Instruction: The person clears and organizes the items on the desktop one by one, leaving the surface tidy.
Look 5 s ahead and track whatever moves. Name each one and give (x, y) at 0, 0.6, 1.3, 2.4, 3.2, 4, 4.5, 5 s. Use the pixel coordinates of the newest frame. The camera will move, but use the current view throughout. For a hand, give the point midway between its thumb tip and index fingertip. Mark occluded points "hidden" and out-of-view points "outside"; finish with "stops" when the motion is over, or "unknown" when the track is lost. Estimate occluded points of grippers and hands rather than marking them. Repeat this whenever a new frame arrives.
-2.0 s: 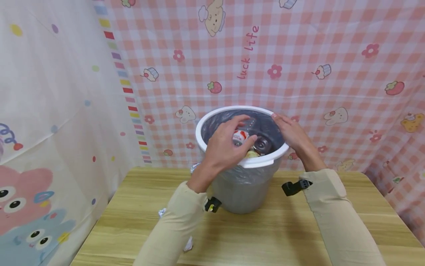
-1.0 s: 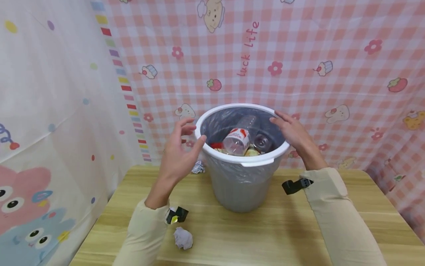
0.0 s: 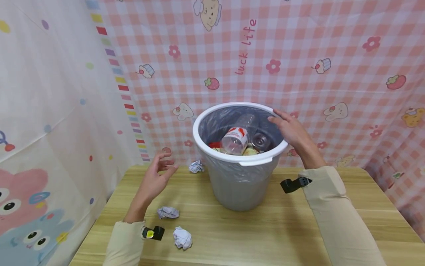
crumpled white paper wad: (168, 213) (168, 213) (168, 213) (169, 210) (169, 209) (168, 202) (168, 197) (169, 186)
left hand: (176, 159) (167, 177) (166, 189) (172, 204) (171, 204) (170, 198) (169, 193) (170, 182)

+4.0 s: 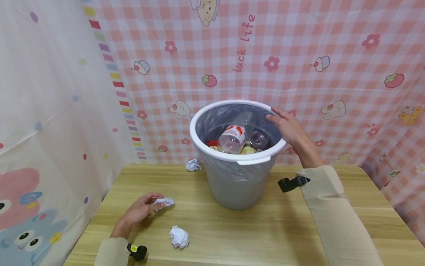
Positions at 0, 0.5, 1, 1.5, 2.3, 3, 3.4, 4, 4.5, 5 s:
crumpled white paper wad: (164, 202) (164, 197) (166, 185) (165, 166) (169, 137) (182, 122) (194, 119) (206, 122) (207, 125) (208, 126)
left hand: (167, 197) (166, 192) (166, 181) (164, 163) (169, 136) (181, 122) (191, 117) (204, 117) stops

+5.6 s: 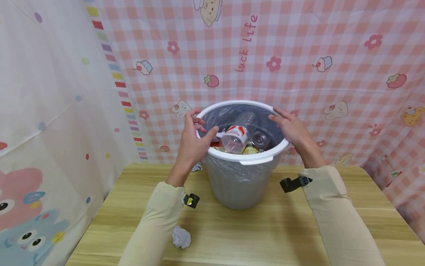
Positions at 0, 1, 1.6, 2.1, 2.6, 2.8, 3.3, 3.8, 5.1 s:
left hand: (209, 119) (203, 122) (188, 130) (187, 149) (184, 163) (185, 167) (186, 179) (184, 195) (187, 222)

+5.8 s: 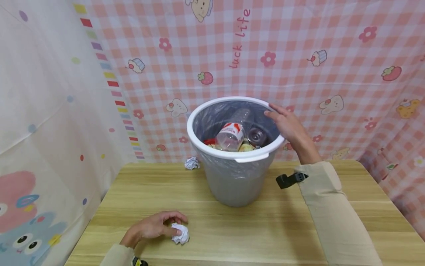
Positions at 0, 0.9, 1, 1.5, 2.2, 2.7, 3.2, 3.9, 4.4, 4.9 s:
crumpled white paper ball: (179, 233) (179, 233) (179, 233) (178, 229) (177, 220) (173, 207) (172, 199) (166, 187) (162, 183) (160, 175)
left hand: (184, 223) (183, 224) (183, 223) (183, 220) (181, 211) (177, 198) (175, 190) (167, 179) (163, 175) (162, 167)

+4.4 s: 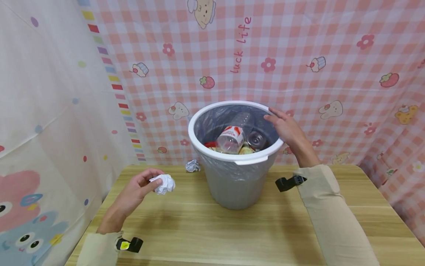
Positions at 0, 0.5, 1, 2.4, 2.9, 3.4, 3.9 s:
crumpled white paper ball: (163, 184) (162, 176) (161, 170) (176, 139) (189, 126) (203, 119) (208, 117)
left hand: (165, 176) (163, 169) (162, 162) (176, 132) (188, 121) (202, 114) (209, 112)

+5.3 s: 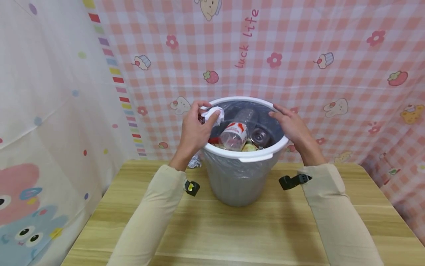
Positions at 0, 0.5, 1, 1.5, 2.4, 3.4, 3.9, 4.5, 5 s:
crumpled white paper ball: (214, 116) (218, 131) stops
left hand: (214, 110) (214, 109) (213, 109) (211, 110) (184, 119) (187, 154) (192, 160) (197, 160) (199, 164)

